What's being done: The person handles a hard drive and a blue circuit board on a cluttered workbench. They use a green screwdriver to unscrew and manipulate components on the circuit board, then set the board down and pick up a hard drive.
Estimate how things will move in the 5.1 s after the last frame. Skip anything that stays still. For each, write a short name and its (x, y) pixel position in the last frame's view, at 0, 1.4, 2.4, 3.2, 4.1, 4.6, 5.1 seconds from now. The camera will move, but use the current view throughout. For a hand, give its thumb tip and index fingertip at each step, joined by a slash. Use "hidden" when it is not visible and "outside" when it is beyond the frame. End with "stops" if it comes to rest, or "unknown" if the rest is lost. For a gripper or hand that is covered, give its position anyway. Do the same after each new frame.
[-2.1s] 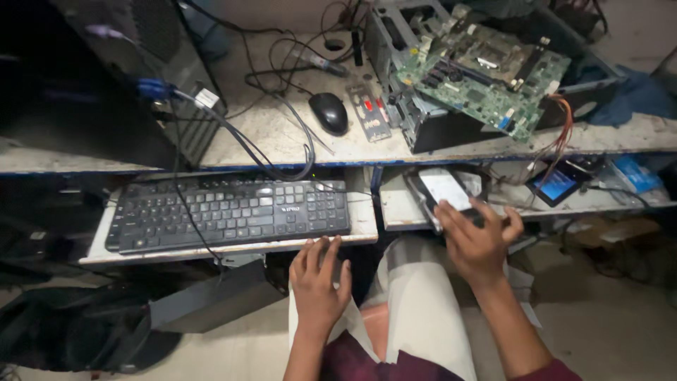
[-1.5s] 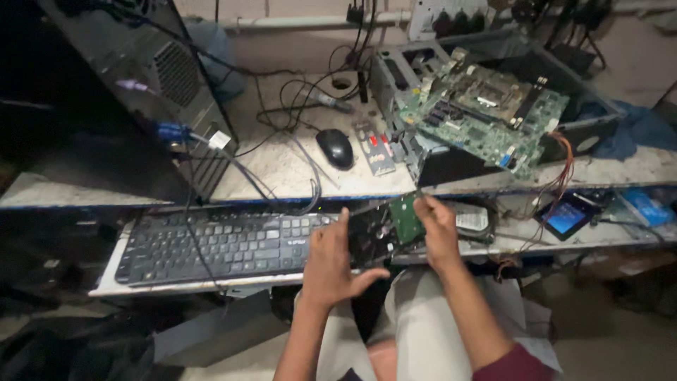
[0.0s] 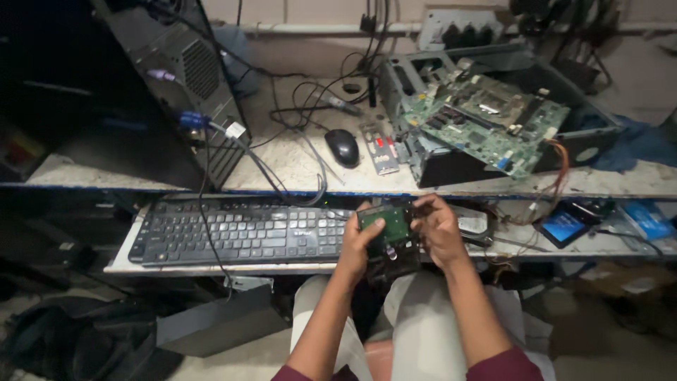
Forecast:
black hard drive with green circuit board: (389, 239) (365, 247) (366, 244) (368, 246) (368, 245) (369, 243) (347, 223)
small metal screwdriver: hidden (510, 249) hidden (397, 227) (396, 225) (391, 222) (402, 173)
left hand: (383, 219)/(385, 208) (311, 218)/(364, 203) (314, 213)/(364, 201) (316, 215)/(364, 202) (319, 212)/(366, 202) (321, 212)/(365, 202) (305, 197)/(342, 186)
right hand: (412, 223)/(418, 206) (520, 251)/(521, 245) (632, 262)/(624, 260) (406, 228)/(409, 222) (400, 224)/(407, 219) (389, 221)/(394, 217) (397, 171)/(391, 181)

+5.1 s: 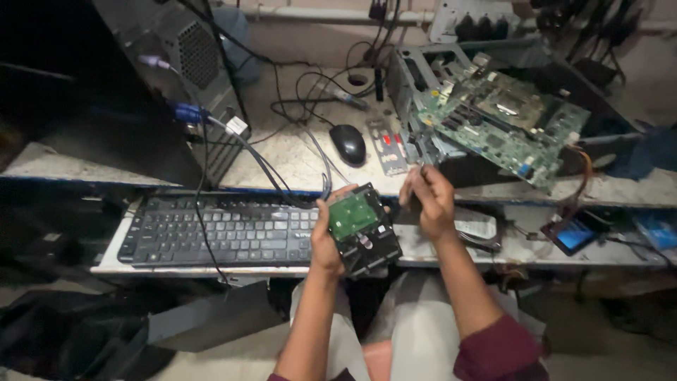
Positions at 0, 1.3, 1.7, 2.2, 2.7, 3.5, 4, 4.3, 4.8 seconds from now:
black hard drive with green circuit board: (361, 230) (369, 237) (369, 239) (373, 237) (368, 240) (369, 238) (372, 238) (372, 238) (414, 284)
silver hard drive with white label: (470, 226) (470, 226) (470, 226) (470, 226) (470, 226) (470, 226) (470, 226) (470, 226) (475, 285)
small metal screwdriver: (420, 176) (442, 265) (453, 269) (512, 271) (531, 329) (659, 322) hidden hidden hidden
white sliding desk tray: (524, 241) (524, 241) (524, 241) (532, 247) (552, 286) stops
left hand: (316, 201)/(356, 189) (329, 201)/(361, 197) (330, 199)/(362, 199) (335, 200)/(364, 198) (330, 202)/(361, 200) (331, 200)/(361, 197) (333, 200)/(363, 197) (333, 198)/(364, 197) (367, 249)/(395, 246)
right hand: (415, 174)/(407, 184) (444, 268)/(448, 262) (452, 286)/(475, 295) (523, 271)/(531, 261) (538, 330)/(552, 331) (643, 316)/(669, 330) (669, 194)/outside outside (487, 324)/(495, 267)

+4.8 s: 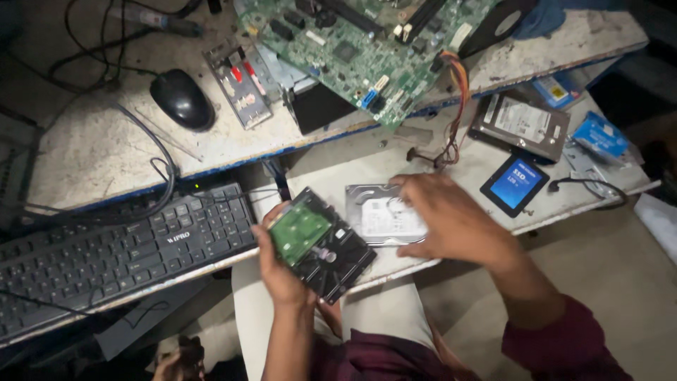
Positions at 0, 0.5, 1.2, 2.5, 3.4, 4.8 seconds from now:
black hard drive with green circuit board: (317, 244) (344, 234) (363, 231) (363, 232) stops
silver hard drive with white label: (387, 215) (479, 177) (484, 185) stops
small metal screwdriver: hidden hidden (336, 173) (349, 184) (359, 169) (348, 182)
left hand: (251, 228)/(287, 207) (309, 202)/(303, 195) (337, 218)/(317, 180) (317, 216)/(317, 195) (323, 227)/(309, 198) (274, 219)/(293, 203)
right hand: (404, 254)/(401, 193) (491, 213)/(499, 155) (344, 172)/(346, 165) (340, 172)/(340, 173) (360, 162)/(360, 162) (351, 181)/(338, 163)

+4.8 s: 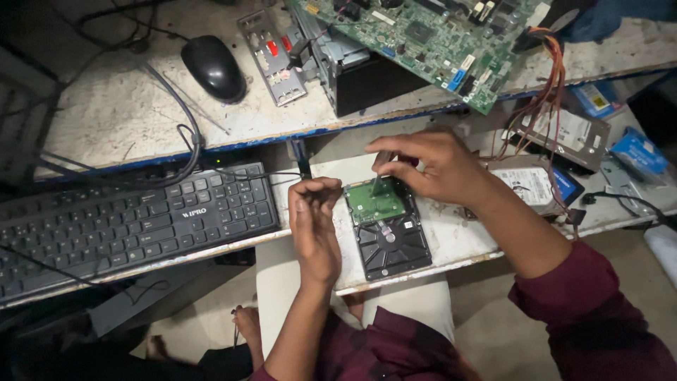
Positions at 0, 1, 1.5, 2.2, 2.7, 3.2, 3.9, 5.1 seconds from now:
black hard drive with green circuit board: (387, 228) (389, 229) (398, 237) (394, 235) (392, 229) (389, 230) (389, 229) (391, 225)
small metal screwdriver: (380, 169) (381, 180) hidden hidden (381, 200) (375, 198) (369, 179) (389, 173)
left hand: (299, 201)/(318, 187) (310, 199)/(325, 190) (368, 208)/(372, 198) (380, 214)/(376, 202) (375, 208)/(380, 194) (374, 206)/(360, 194) (347, 206)/(337, 173) (353, 194)/(328, 169)
right hand: (383, 169)/(372, 148) (378, 194)/(368, 166) (376, 204)/(361, 186) (383, 210)/(367, 200) (383, 212)/(374, 204) (380, 206)/(372, 197) (375, 191)/(374, 175) (375, 191)/(403, 168)

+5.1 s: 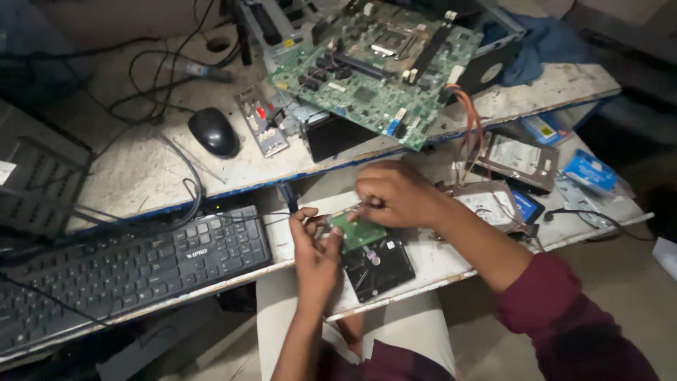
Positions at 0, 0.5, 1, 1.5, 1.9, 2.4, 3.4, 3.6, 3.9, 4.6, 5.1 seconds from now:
black hard drive with green circuit board: (369, 252) (458, 208) (461, 197) stops
small metal screwdriver: (365, 206) (389, 221) (396, 211) (398, 198) (389, 167) (397, 163) (378, 170) (382, 170) (385, 176) (378, 189) (372, 186)
blue circuit board with black heatsink: hidden hidden hidden (360, 219) (362, 235) (336, 231) (361, 234) (361, 232) (361, 231) (367, 226) (373, 234)
left hand: (338, 228)/(315, 208) (390, 198)/(395, 182) (382, 190)/(372, 162) (380, 263)/(376, 240) (387, 275)/(339, 212) (328, 262)/(324, 226) (314, 237)/(313, 228) (318, 237)/(319, 222) (325, 240)/(323, 217) (372, 255)/(343, 218) (366, 265)/(352, 221)
right hand: (354, 223)/(377, 201) (367, 214)/(401, 206) (370, 200)/(406, 193) (371, 188)/(412, 188) (389, 178)/(391, 184) (400, 170)/(399, 180) (375, 175)/(384, 170) (376, 176)/(386, 173) (378, 182)/(388, 177) (374, 186)/(371, 178) (371, 184)/(362, 162)

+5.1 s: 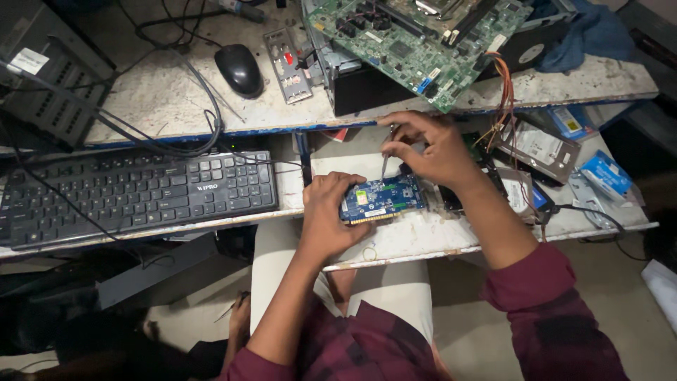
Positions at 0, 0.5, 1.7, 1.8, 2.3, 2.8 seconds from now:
right hand: (387, 148)/(382, 124) (383, 154)/(385, 133) (385, 155)/(385, 138) (384, 156)/(383, 142) (383, 153)/(376, 128) (380, 156)/(382, 135)

